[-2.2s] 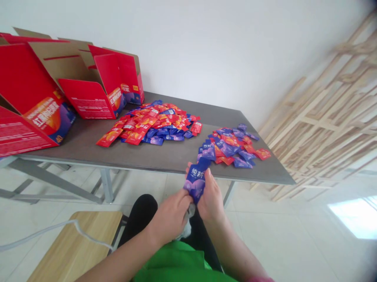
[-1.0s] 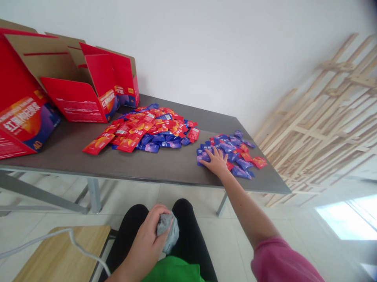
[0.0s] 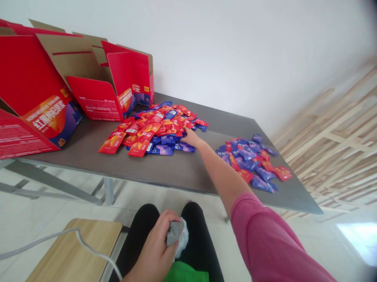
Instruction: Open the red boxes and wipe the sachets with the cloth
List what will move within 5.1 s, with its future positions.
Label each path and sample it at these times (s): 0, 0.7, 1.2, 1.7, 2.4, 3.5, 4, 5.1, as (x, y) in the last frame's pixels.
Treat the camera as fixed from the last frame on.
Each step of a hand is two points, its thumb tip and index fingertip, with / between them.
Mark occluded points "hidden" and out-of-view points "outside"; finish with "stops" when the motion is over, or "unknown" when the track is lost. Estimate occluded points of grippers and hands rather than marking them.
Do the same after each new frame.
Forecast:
grey cloth: (178, 236) (163, 227) (171, 220) (186, 250) (188, 252) (199, 274) (226, 215) (179, 214)
blue sachet: hidden (184, 162) (191, 188) (174, 229) (173, 237) (180, 222) (241, 168) hidden
blue sachet: (186, 147) (186, 147) (186, 147) (186, 147) (186, 147) (186, 147) (186, 147) (195, 147)
left hand: (178, 228)/(182, 228) (155, 199)/(154, 195) (187, 219)/(190, 215) (175, 206)/(178, 199) (177, 210)/(185, 203) (173, 196)/(182, 183) (177, 207)/(182, 195) (172, 205)/(172, 196)
right hand: (180, 138)/(183, 131) (193, 171)/(185, 170) (196, 209)/(187, 206) (189, 224)/(186, 238) (193, 231)/(193, 200) (205, 235)/(193, 233) (245, 175)/(235, 178) (196, 155)/(196, 148)

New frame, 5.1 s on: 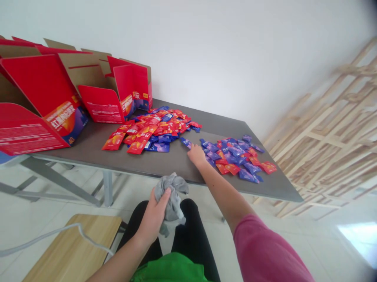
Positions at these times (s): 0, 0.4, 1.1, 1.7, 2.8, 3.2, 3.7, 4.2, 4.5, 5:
grey cloth: (173, 197) (164, 182) (171, 205) (169, 227) (177, 212) (172, 213) (164, 215) (162, 192) (181, 217) (160, 216)
blue sachet: (187, 143) (181, 163) (179, 180) (192, 202) (234, 151) hidden hidden hidden hidden hidden
blue sachet: (159, 147) (159, 147) (159, 147) (159, 147) (159, 147) (159, 147) (163, 160) (174, 177) (191, 169) (175, 191)
left hand: (166, 189)/(167, 184) (160, 174)/(159, 169) (177, 181)/(177, 180) (184, 193)/(183, 197) (180, 198)/(178, 200) (173, 199)/(173, 202) (163, 201)/(164, 204) (160, 178)/(160, 175) (182, 198)/(184, 200) (171, 182)/(174, 180)
right hand: (190, 151)/(190, 146) (187, 170)/(182, 170) (180, 199)/(181, 182) (197, 190)/(189, 190) (228, 149)/(235, 148) (198, 153)/(200, 148) (166, 170)/(169, 160) (182, 180)/(175, 188) (199, 177)/(189, 187) (188, 197)/(184, 180)

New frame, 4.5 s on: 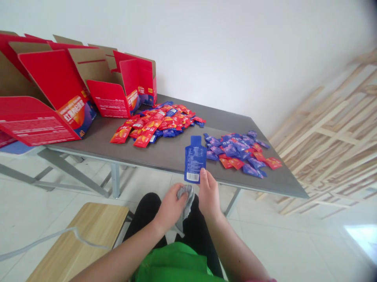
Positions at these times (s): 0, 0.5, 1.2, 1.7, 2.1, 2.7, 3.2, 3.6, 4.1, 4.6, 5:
grey cloth: (185, 207) (165, 204) (172, 194) (184, 192) (183, 207) (178, 201) (171, 202) (174, 200) (174, 198) (182, 198) (157, 192)
blue sachet: (195, 161) (180, 180) (203, 169) (208, 175) (229, 149) hidden hidden hidden hidden hidden hidden
red sachet: hidden hidden hidden hidden hidden hidden (182, 125) (189, 128) (189, 165) (205, 172) (209, 168)
left hand: (186, 190)/(188, 191) (175, 174)/(178, 172) (201, 197)/(205, 194) (190, 194)/(193, 192) (187, 193)/(189, 194) (178, 194)/(180, 195) (173, 193)/(175, 195) (175, 188)/(175, 190) (180, 178)/(178, 173) (177, 174)/(175, 170) (198, 181)/(200, 180)
right hand: (202, 169)/(193, 179) (192, 187)/(188, 172) (208, 168)/(202, 163) (217, 167)/(212, 164) (236, 144)/(230, 142) (187, 145)/(188, 137) (179, 134)/(177, 131) (196, 123)/(192, 122) (199, 149)/(195, 150) (217, 170)/(208, 167) (211, 174)/(201, 173)

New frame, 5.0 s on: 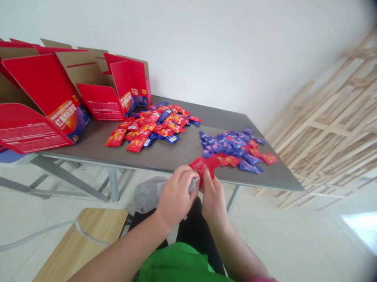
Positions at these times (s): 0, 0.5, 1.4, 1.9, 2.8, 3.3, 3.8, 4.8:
grey cloth: (153, 193) (180, 211) (173, 212) (165, 215) (162, 211) (162, 195) (184, 215) (182, 185)
red sachet: (204, 167) (199, 176) (215, 176) (215, 153) (215, 129) stops
blue sachet: (172, 139) (172, 139) (172, 139) (172, 139) (168, 138) (182, 157) (191, 160) (166, 169)
left hand: (194, 181)/(196, 179) (188, 190)/(191, 184) (187, 203)/(192, 202) (164, 199)/(165, 198) (162, 198)/(164, 196) (153, 174)/(152, 172) (186, 190)/(189, 189) (167, 173)/(184, 171)
right hand: (207, 172)/(197, 173) (213, 175)/(212, 164) (226, 166)/(215, 158) unknown

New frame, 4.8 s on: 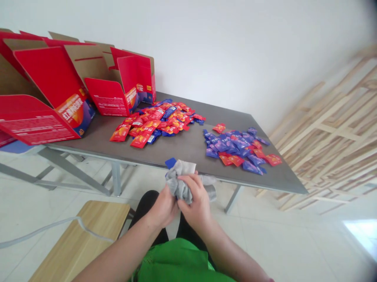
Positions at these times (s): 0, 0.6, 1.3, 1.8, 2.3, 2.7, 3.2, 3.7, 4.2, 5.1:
grey cloth: (186, 182) (189, 208) (202, 184) (195, 188) (196, 187) (188, 188) (187, 189) (188, 190) (157, 150) (153, 204)
blue sachet: (172, 165) (186, 180) hidden hidden hidden hidden hidden hidden hidden hidden
red sachet: (141, 139) (141, 139) (141, 139) (141, 139) (141, 139) (140, 137) (140, 136) (142, 137) (136, 159) (150, 171)
left hand: (172, 169)/(188, 168) (185, 171)/(186, 171) (186, 178)/(186, 168) (176, 184)/(176, 172) unknown
right hand: (184, 201)/(179, 182) (189, 199)/(189, 186) (216, 159)/(207, 164) (207, 166)/(201, 167) (205, 167)/(201, 166) (197, 166)/(195, 166) (196, 167)/(194, 166) (197, 170)/(196, 168) (158, 162)/(161, 139) (159, 167)/(159, 163)

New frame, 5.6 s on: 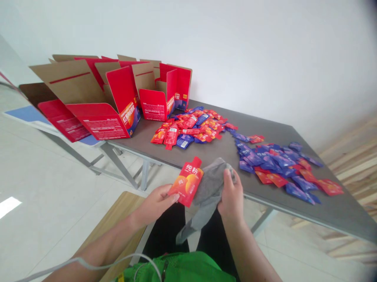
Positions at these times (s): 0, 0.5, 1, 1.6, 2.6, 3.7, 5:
grey cloth: (209, 194) (205, 195) (221, 189) (181, 220) (171, 203) (179, 191) (189, 210)
red sachet: (187, 183) (200, 196) (219, 202) (234, 196) (265, 148) stops
red sachet: hidden hidden (205, 136) (205, 136) (205, 136) (213, 175) (232, 189)
left hand: (182, 194)/(183, 200) (189, 201)/(192, 203) (195, 204)/(198, 204) (197, 205)/(201, 206) (175, 192)/(174, 194) (182, 190)/(190, 179) (196, 200)/(198, 202)
right hand: (220, 171)/(217, 168) (209, 172)/(209, 169) (215, 181)/(214, 176) (213, 197)/(200, 193) (214, 143)/(216, 147) (226, 169)/(225, 175) (246, 174)/(241, 169)

